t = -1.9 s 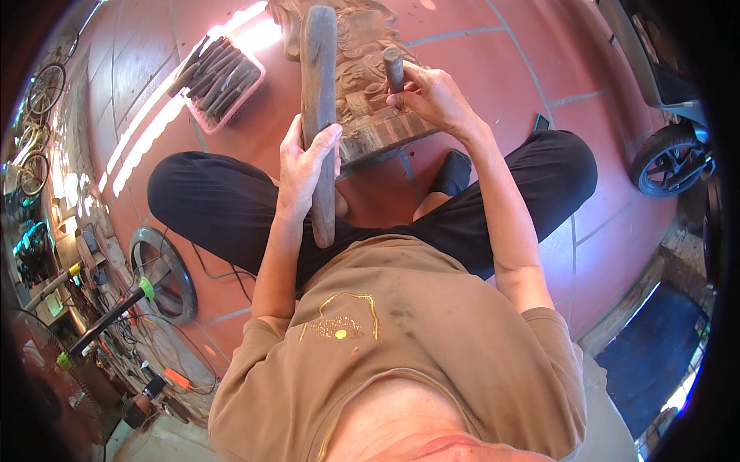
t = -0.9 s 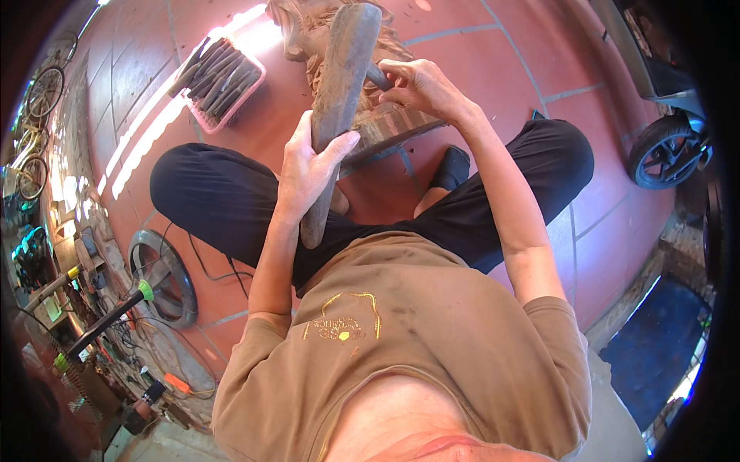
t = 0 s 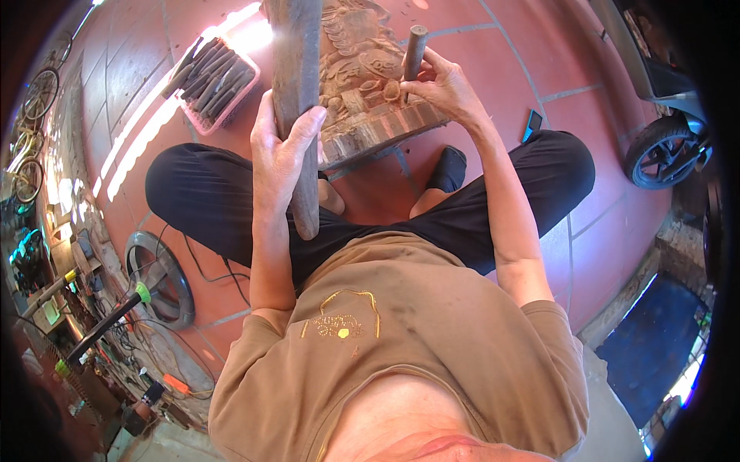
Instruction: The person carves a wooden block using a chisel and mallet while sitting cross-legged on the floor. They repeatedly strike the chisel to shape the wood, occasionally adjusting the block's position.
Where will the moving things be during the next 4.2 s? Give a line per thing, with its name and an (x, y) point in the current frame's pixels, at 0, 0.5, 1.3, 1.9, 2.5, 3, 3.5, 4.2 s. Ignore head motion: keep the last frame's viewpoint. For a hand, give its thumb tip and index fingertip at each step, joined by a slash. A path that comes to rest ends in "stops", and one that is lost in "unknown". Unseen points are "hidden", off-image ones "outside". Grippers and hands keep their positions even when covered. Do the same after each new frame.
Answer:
long wooden mallet: (297, 92) (304, 100) (306, 105) (309, 104) (311, 104) (307, 104) (311, 104) (304, 96)
wood-handled chisel: (410, 66) (395, 70) (414, 71) (408, 68) (417, 69) (442, 59) (415, 70) (373, 97)
left hand: (320, 110)/(310, 100) (325, 116)/(315, 112) (326, 120)/(316, 114) (332, 118)/(318, 110) (332, 118)/(320, 108) (327, 117)/(317, 109) (332, 119)/(320, 111) (328, 126)/(310, 108)
right hand: (401, 81)/(403, 63) (384, 85)/(388, 72) (400, 78)/(404, 69) (393, 79)/(398, 66) (399, 77)/(408, 67) (421, 61)/(429, 52) (394, 79)/(404, 69) (374, 105)/(380, 89)

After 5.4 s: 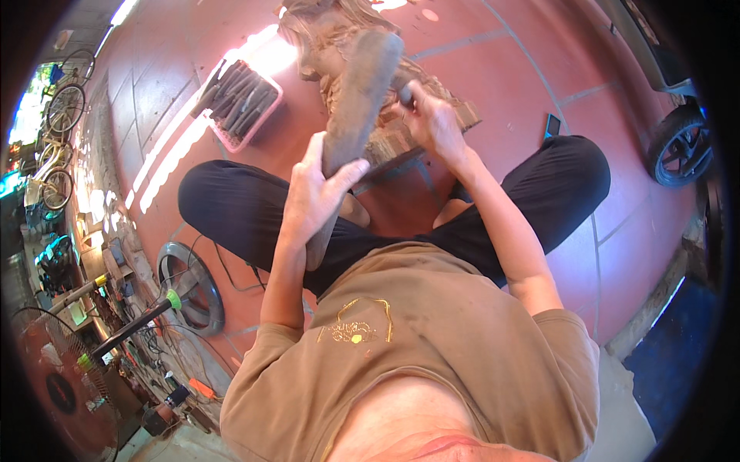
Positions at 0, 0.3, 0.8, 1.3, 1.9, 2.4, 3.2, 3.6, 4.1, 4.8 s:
long wooden mallet: (347, 139) (324, 131) (342, 129) (335, 116) (372, 122) (356, 92) (370, 86) (370, 84) stops
wood-handled chisel: (407, 96) (426, 83) (430, 83) (420, 90) (416, 109) (405, 101) (418, 97) (417, 95) (415, 92) (411, 92)
left hand: (362, 161)/(343, 139) (343, 152)/(330, 135) (362, 151)/(346, 131) (357, 143)/(338, 116) (368, 155)/(351, 122) (369, 130)/(341, 98) (381, 115)/(359, 82) (382, 112)/(360, 83) (381, 106)/(355, 79) (376, 108)/(352, 73)
right hand: (397, 105)/(405, 93) (415, 89)/(422, 80) (416, 93)/(419, 86) (405, 102)/(413, 90) (397, 109)/(401, 92) (394, 110)/(404, 98) (401, 101)/(411, 90) stops

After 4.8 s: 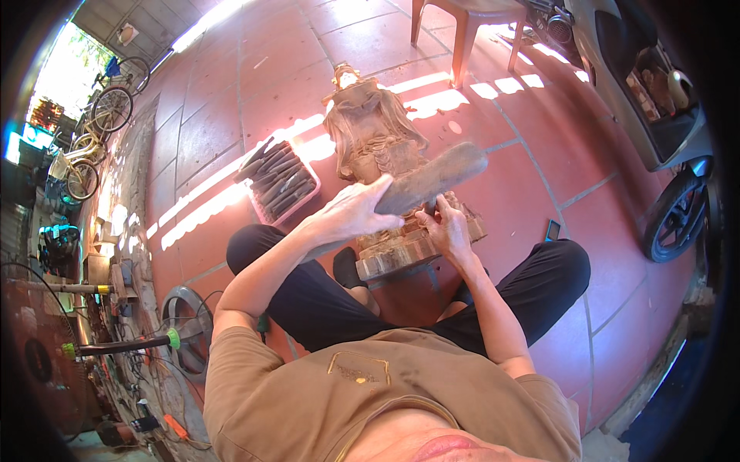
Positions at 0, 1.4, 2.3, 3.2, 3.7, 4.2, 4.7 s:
long wooden mallet: (397, 196) (385, 168) (393, 201) stops
left hand: (402, 222)/(386, 188) (402, 203)/(381, 168) (399, 230)/(381, 197) stops

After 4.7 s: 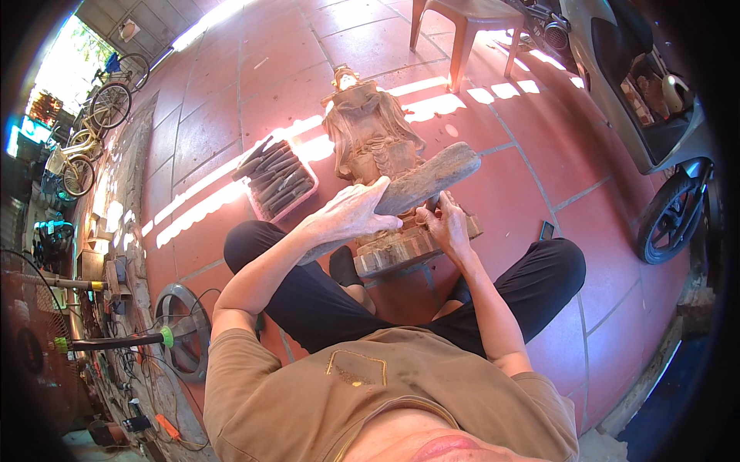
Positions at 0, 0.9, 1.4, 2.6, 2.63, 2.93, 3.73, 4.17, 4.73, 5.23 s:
long wooden mallet: (393, 198) (393, 197) (393, 198) (393, 198) (393, 197) (394, 197) (394, 196) (394, 195) (380, 182) (382, 181)
wood-handled chisel: (431, 206) (431, 205) (431, 206) (431, 207) (431, 206) (431, 205) (432, 205) (433, 201) (450, 210) (448, 204)
left hand: (399, 225)/(381, 193) (397, 224)/(381, 193) (399, 225)/(381, 192) (397, 226)/(381, 195) (397, 225)/(380, 194) (397, 224)/(380, 193) (398, 224)/(381, 193) (400, 222)/(384, 188) (394, 202)/(376, 164) (400, 202)/(383, 163)
right hand: (419, 209)/(428, 199) (419, 209)/(428, 200) (419, 209)/(428, 200) (419, 211)/(428, 201) (419, 210)/(428, 200) (419, 209)/(428, 199) (418, 209)/(428, 199) (425, 207)/(430, 202) (439, 214)/(439, 208) (435, 209)/(437, 204)

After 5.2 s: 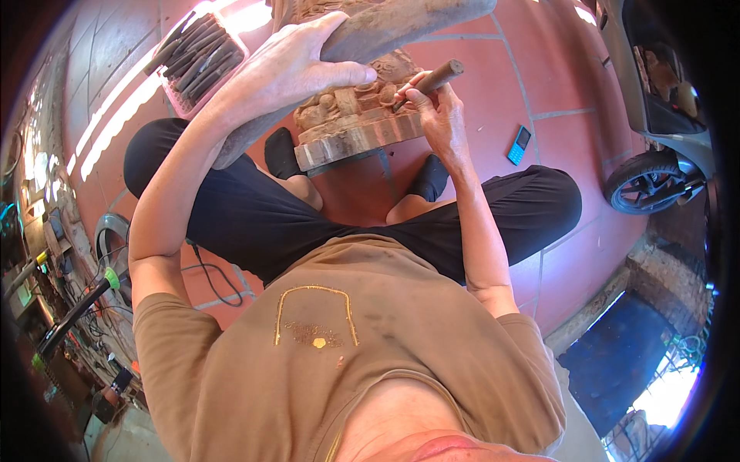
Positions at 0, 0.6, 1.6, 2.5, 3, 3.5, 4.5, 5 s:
long wooden mallet: (341, 46) (337, 43) (340, 47) (339, 46) (339, 47) (331, 37) (315, 38) (293, 31)
wood-handled chisel: (427, 85) (449, 82) (441, 92) (462, 85) (435, 79) (402, 77) (388, 77) (409, 71)
left hand: (369, 78)/(344, 24) (362, 72)/(336, 18) (370, 81)/(342, 21) (368, 77)/(343, 19) (366, 79)/(337, 18) (364, 70)/(343, 20) (350, 63)/(335, 12) (344, 47)/(330, 2)
right hand: (409, 90)/(412, 84) (433, 82)/(435, 74) (441, 84)/(440, 82) (454, 77)/(454, 73) (425, 81)/(426, 65) (397, 89)/(393, 70) (383, 96)/(382, 81) (396, 83)/(398, 74)

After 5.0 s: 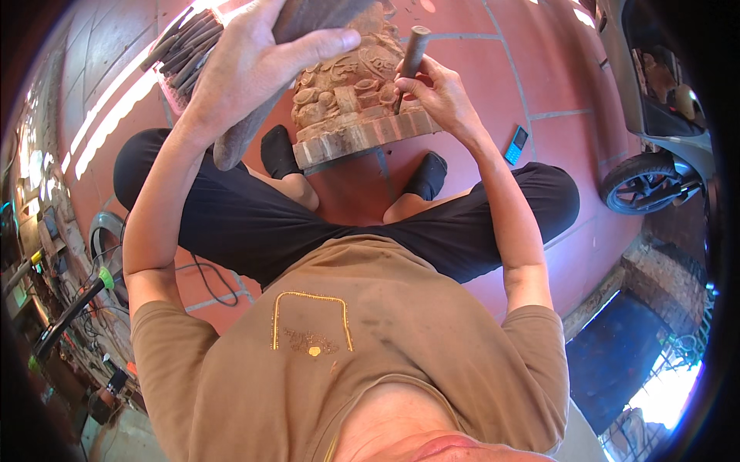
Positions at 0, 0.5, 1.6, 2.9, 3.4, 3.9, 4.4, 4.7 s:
long wooden mallet: (295, 25) (312, 27) (314, 26) (295, 52) (298, 45) (303, 48) stops
wood-handled chisel: (408, 69) (418, 69) (396, 72) (420, 69) (426, 66) (431, 68) (421, 65) (427, 71)
left hand: (348, 43)/outside (360, 46)/outside (379, 42)/outside (340, 61)/(323, 35) (346, 52)/(328, 21) (354, 55)/(340, 20) (356, 59)/(336, 22) (356, 59)/(334, 24)
right hand: (396, 81)/(398, 73) (405, 79)/(406, 67) (386, 88)/(395, 77) (409, 73)/(410, 69) (415, 68)/(416, 56) (422, 70)/(420, 59) (413, 67)/(412, 59) (418, 71)/(418, 64)

